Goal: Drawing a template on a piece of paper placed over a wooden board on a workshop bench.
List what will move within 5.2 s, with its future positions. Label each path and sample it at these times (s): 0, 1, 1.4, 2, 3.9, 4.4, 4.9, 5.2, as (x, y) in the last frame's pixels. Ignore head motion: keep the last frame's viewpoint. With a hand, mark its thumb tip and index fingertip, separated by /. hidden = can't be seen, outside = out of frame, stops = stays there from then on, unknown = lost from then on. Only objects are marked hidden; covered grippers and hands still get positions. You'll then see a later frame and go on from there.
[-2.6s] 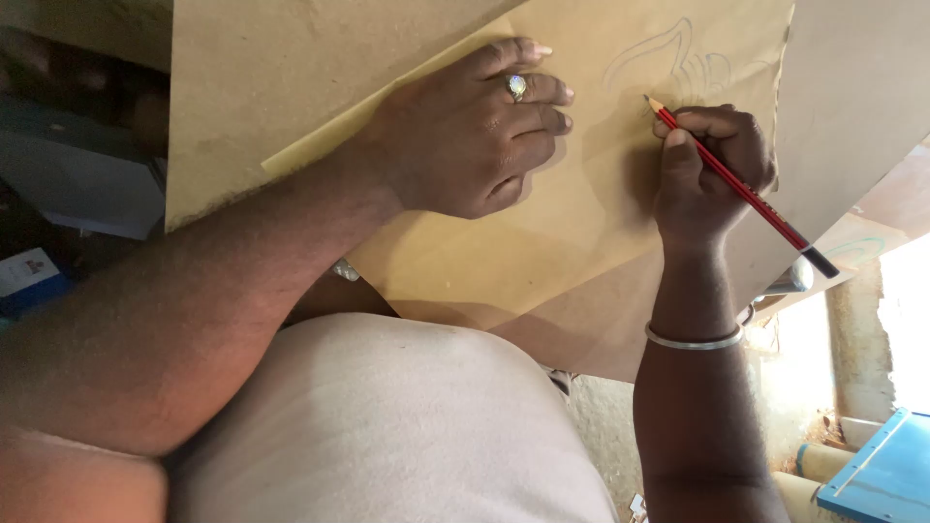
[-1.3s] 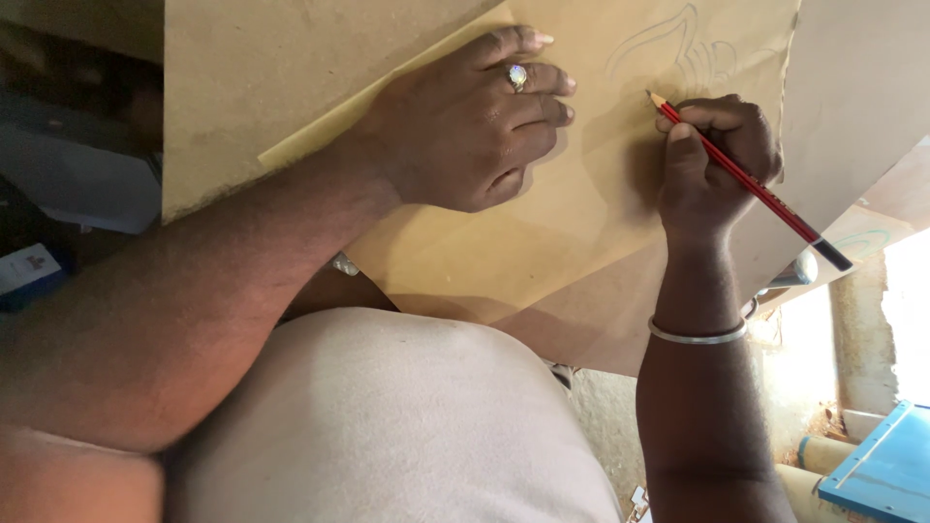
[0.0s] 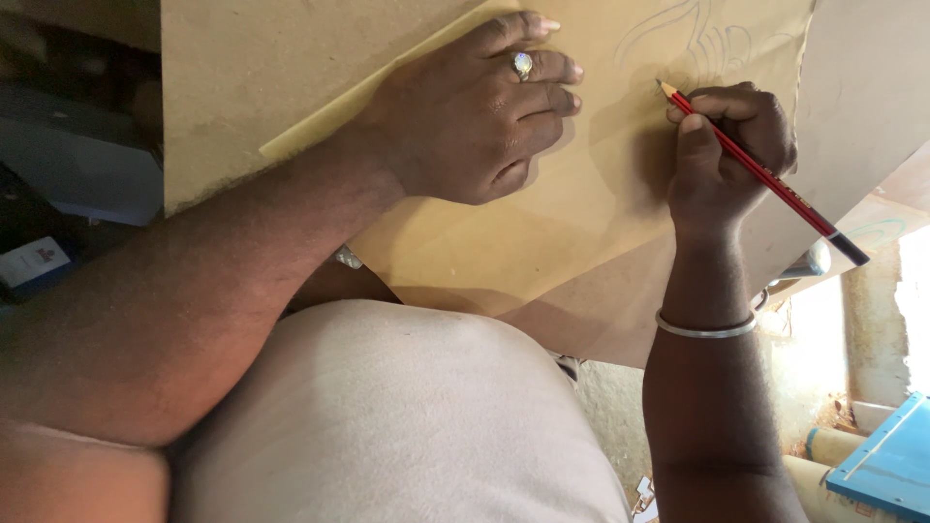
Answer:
left hand: (538, 141)/(546, 122) (538, 146)/(546, 122) (527, 143)/(540, 123) (538, 147)/(545, 120) (515, 165)/(529, 132) (515, 163)/(532, 131) (515, 163)/(531, 132) (508, 162)/(524, 132)
right hand: (693, 105)/(697, 116) (693, 108)/(699, 113) (694, 108)/(704, 105) (722, 113)/(725, 105) unknown

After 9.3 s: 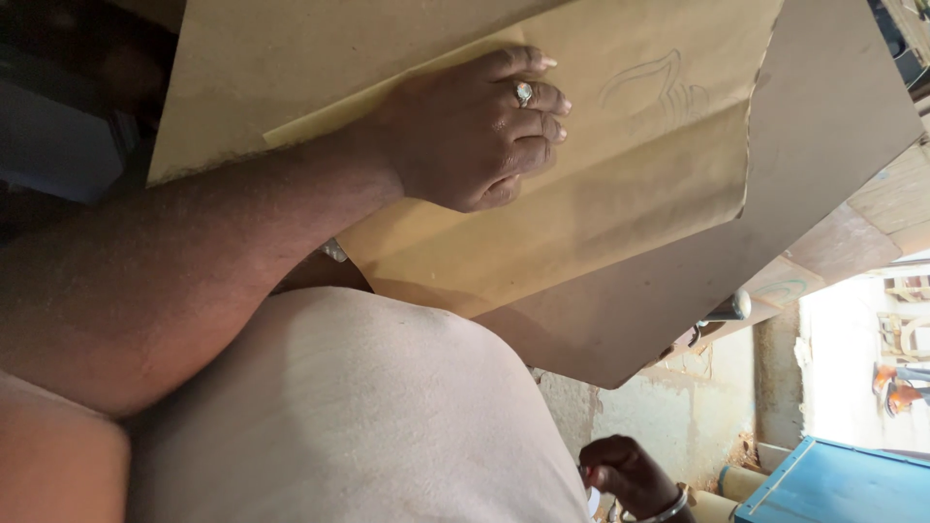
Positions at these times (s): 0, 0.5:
right hand: (573, 478)/(572, 479) (557, 478)/(551, 469)

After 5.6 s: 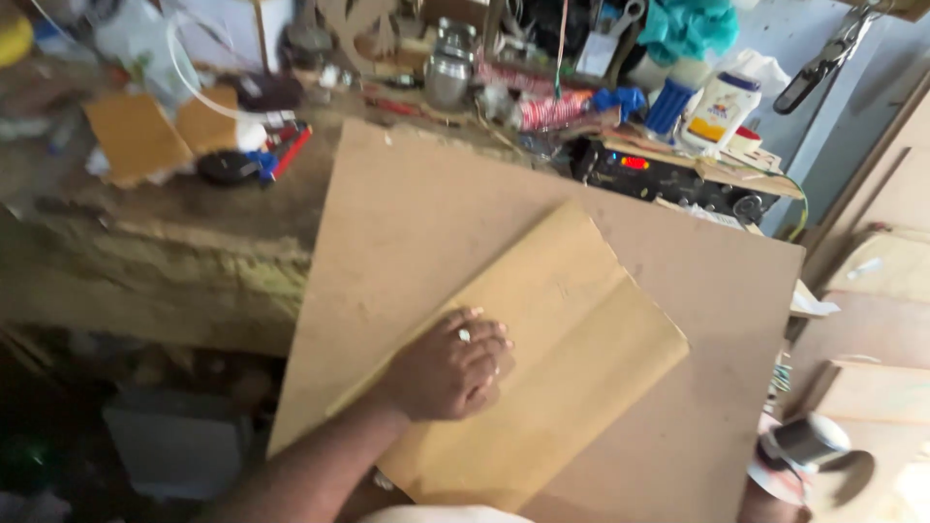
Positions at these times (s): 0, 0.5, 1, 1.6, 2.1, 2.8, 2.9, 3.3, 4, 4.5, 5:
red pencil with black end: hidden hidden outside outside (711, 516) (590, 387) (586, 392) stops
sheet of brown paper: (520, 360) (520, 360) (480, 350) (485, 361) stops
left hand: (489, 387)/(500, 357) (472, 378)/(483, 351) (460, 376)/(466, 360) (475, 411)/(470, 398) (488, 428)/(484, 410) (485, 433)/(480, 415) stops

